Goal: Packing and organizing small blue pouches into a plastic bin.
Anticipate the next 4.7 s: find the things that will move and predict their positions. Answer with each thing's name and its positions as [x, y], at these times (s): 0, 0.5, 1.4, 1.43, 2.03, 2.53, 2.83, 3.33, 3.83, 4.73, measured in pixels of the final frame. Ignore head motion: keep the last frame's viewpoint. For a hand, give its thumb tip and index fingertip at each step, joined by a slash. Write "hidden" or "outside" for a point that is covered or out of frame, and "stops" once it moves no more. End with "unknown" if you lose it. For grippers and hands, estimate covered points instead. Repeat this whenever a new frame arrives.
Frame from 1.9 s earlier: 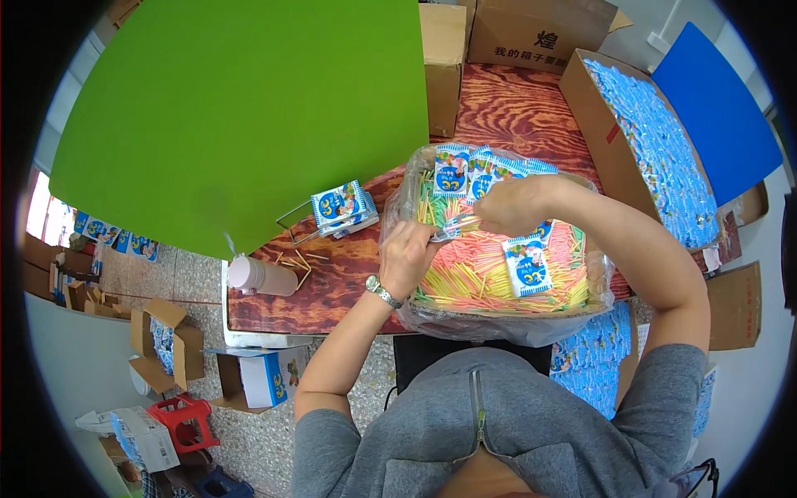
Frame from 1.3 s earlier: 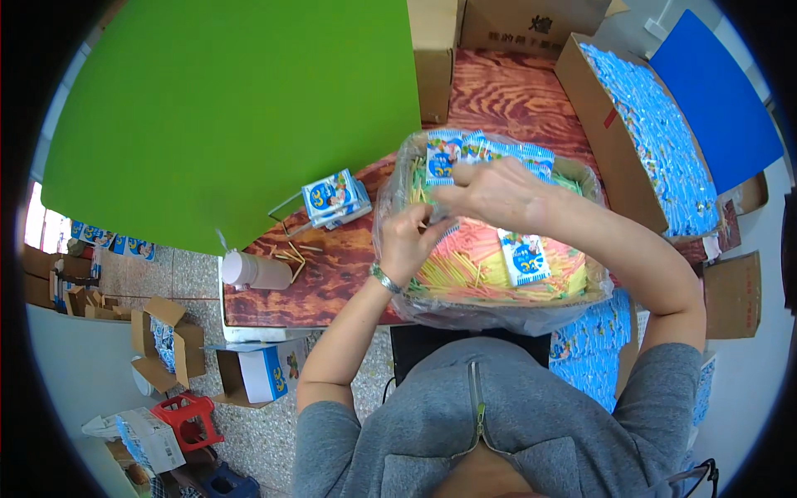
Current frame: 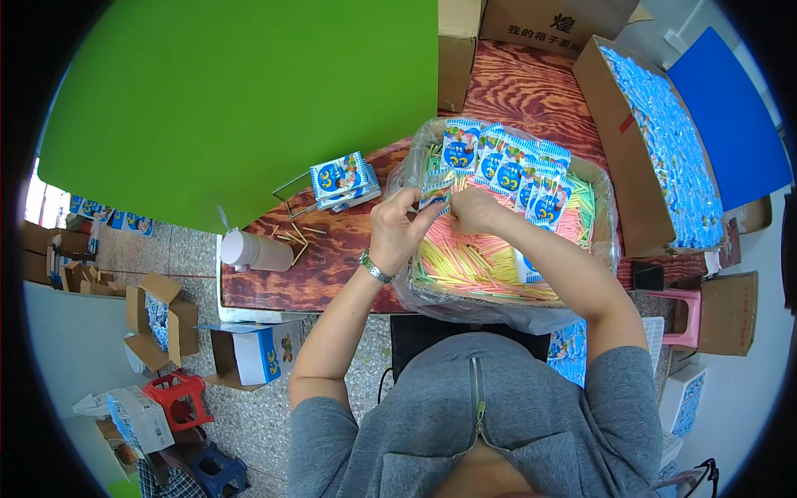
blue and white pouch: [435, 194] [435, 199] [458, 193] [456, 191] [454, 150] stops
blue and white pouch: [529, 265] [529, 265] [529, 265] [529, 265] [532, 253] [525, 225] [479, 216] [442, 208] [435, 201] [449, 217]
few colored candy sticks: [451, 192] [479, 170] hidden hidden hidden hidden hidden hidden hidden hidden
bunch of colored candy sticks: hidden hidden hidden hidden hidden hidden hidden [466, 256] [472, 247] [479, 206]
left hand: [441, 207]/[424, 201] [439, 209]/[424, 200] [455, 197]/[449, 190] [453, 192]/[446, 187] [448, 147]/[432, 135] [500, 235]/[495, 211] [468, 221]/[459, 227] [441, 225]/[425, 227] [433, 219]/[422, 218] [437, 224]/[428, 217]
right hand: [457, 227]/[464, 219] [478, 185]/[479, 184] [468, 194]/[452, 164] [472, 191]/[456, 163] [531, 239]/[554, 242] [540, 215]/[540, 224] [483, 202]/[492, 202] [465, 265]/[485, 259] [477, 256]/[489, 252] [508, 208]/[514, 199]

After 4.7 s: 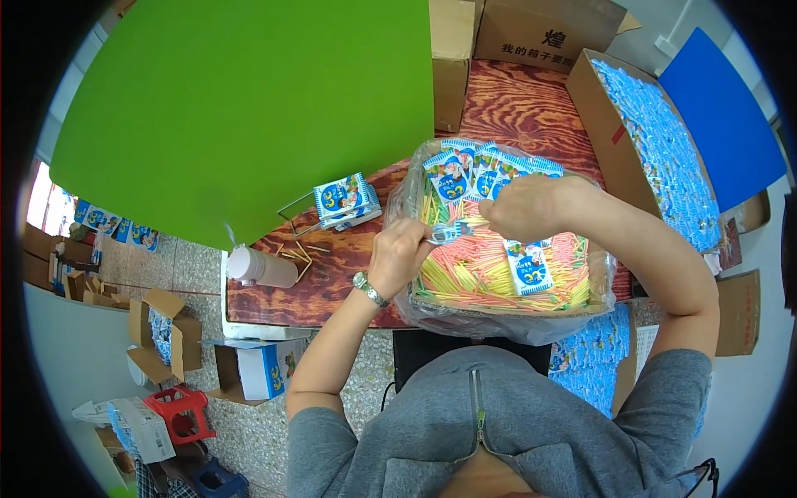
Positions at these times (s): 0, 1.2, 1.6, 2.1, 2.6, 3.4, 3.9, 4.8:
blue and white pouch: [446, 233] [451, 198] [448, 185] [441, 187] stops
blue and white pouch: [529, 266] [529, 266] [530, 263] [503, 227] [438, 222] [434, 215] [443, 218] [452, 215]
bunch of colored candy sticks: hidden hidden hidden hidden hidden [466, 269] [487, 237] hidden
left hand: [434, 240]/[426, 234] [449, 192]/[441, 191] [445, 177]/[431, 160] [484, 239]/[480, 220] [433, 244]/[414, 244] [431, 237]/[415, 237] [436, 239]/[419, 236] [449, 239]/[442, 225]
right hand: [500, 223]/[506, 214] [527, 221]/[530, 207] [529, 247]/[544, 250] [516, 216]/[510, 210] [465, 235]/[465, 231] [472, 275]/[477, 264] [493, 247]/[506, 249] [467, 225]/[453, 182]

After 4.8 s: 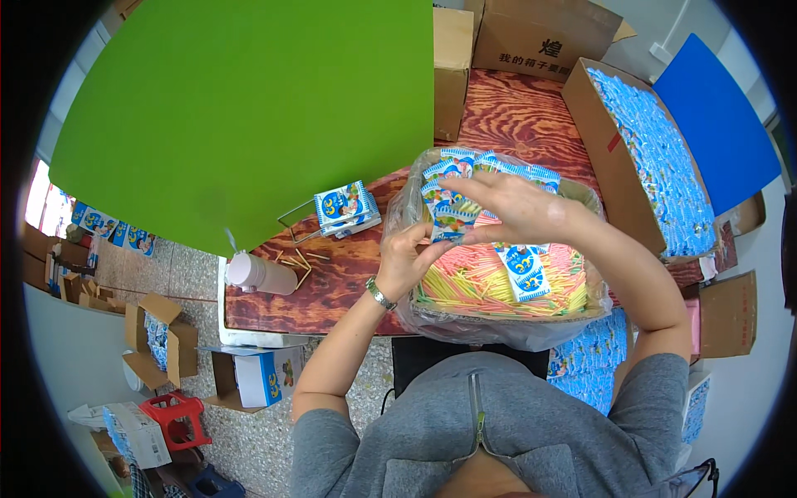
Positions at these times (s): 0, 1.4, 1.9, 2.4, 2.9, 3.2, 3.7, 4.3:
blue and white pouch: [452, 223] [451, 207] [451, 207] [451, 207] [451, 207] [451, 207] [451, 207] hidden
blue and white pouch: [526, 270] [518, 226] [467, 235] [430, 226] [431, 225] [445, 224] [451, 231] [452, 222]
bunch of colored candy sticks: hidden hidden hidden [453, 283] [457, 281] [483, 245] [473, 221] [454, 219]
left hand: [448, 247]/[440, 233] [484, 231]/[477, 214] [460, 240]/[454, 240] [433, 244]/[415, 248] [437, 241]/[418, 244] [441, 246]/[424, 242] [446, 247]/[431, 238] [456, 242]/[444, 229]
right hand: [465, 233]/[452, 191] [524, 228]/[523, 225] [464, 224]/[468, 214] [455, 295]/[466, 281] [461, 285]/[468, 273] [484, 248]/[486, 266] [501, 227]/[496, 218] [477, 226]/[456, 195]

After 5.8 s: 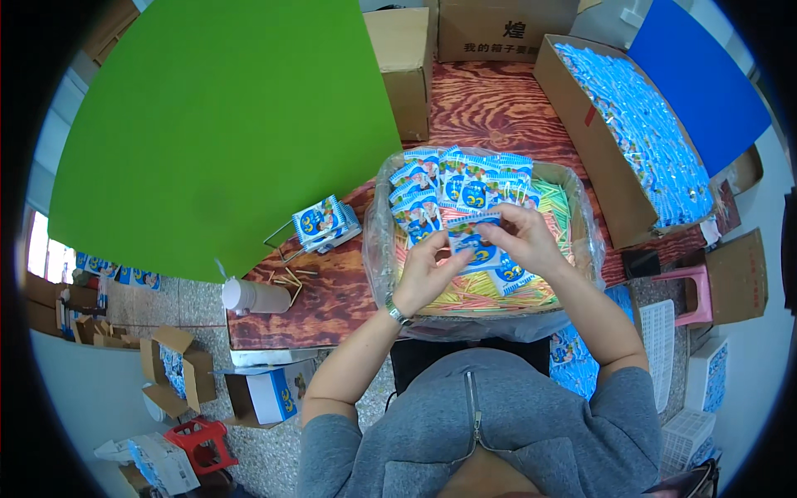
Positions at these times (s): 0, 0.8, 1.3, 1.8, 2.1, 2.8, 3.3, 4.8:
blue and white pouch: [473, 242] [384, 236] [391, 232] [409, 236] [410, 234] [401, 230] [418, 226] [407, 215]
blue and white pouch: [512, 273] [512, 273] [512, 273] [512, 273] [512, 273] [512, 273] [512, 273] [400, 237]
bunch of colored candy sticks: hidden [439, 280] [438, 279] [458, 227] [441, 220] hidden hidden hidden
left hand: [463, 252]/[456, 232] [400, 252]/[385, 256] [408, 250]/[390, 253] [419, 254]/[403, 250] [423, 252]/[408, 243] [427, 237]/[420, 237] [418, 227]/[406, 225] [409, 250]/[391, 254]
right hand: [484, 230]/[483, 224] [445, 293]/[456, 281] [444, 295]/[449, 284] [456, 241]/[466, 241] [456, 226]/[461, 214] [431, 240]/[400, 194] [484, 227]/[487, 210] [426, 252]/[429, 243]

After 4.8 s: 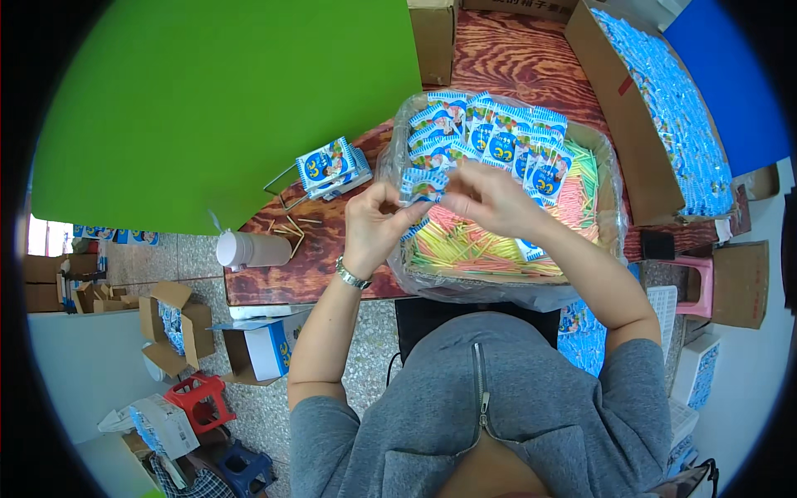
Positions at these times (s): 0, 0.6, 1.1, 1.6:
blue and white pouch: [422, 189] [425, 192] [430, 185] [453, 190]
bunch of colored candy sticks: hidden [447, 247] [479, 215] [479, 168]
left hand: [430, 205]/[409, 208] [432, 205]/[412, 206] [431, 201]/[415, 200] [447, 205]/[431, 196]
right hand: [450, 209]/[453, 199] [450, 260]/[461, 245] [473, 224]/[472, 221] [490, 186]/[488, 165]

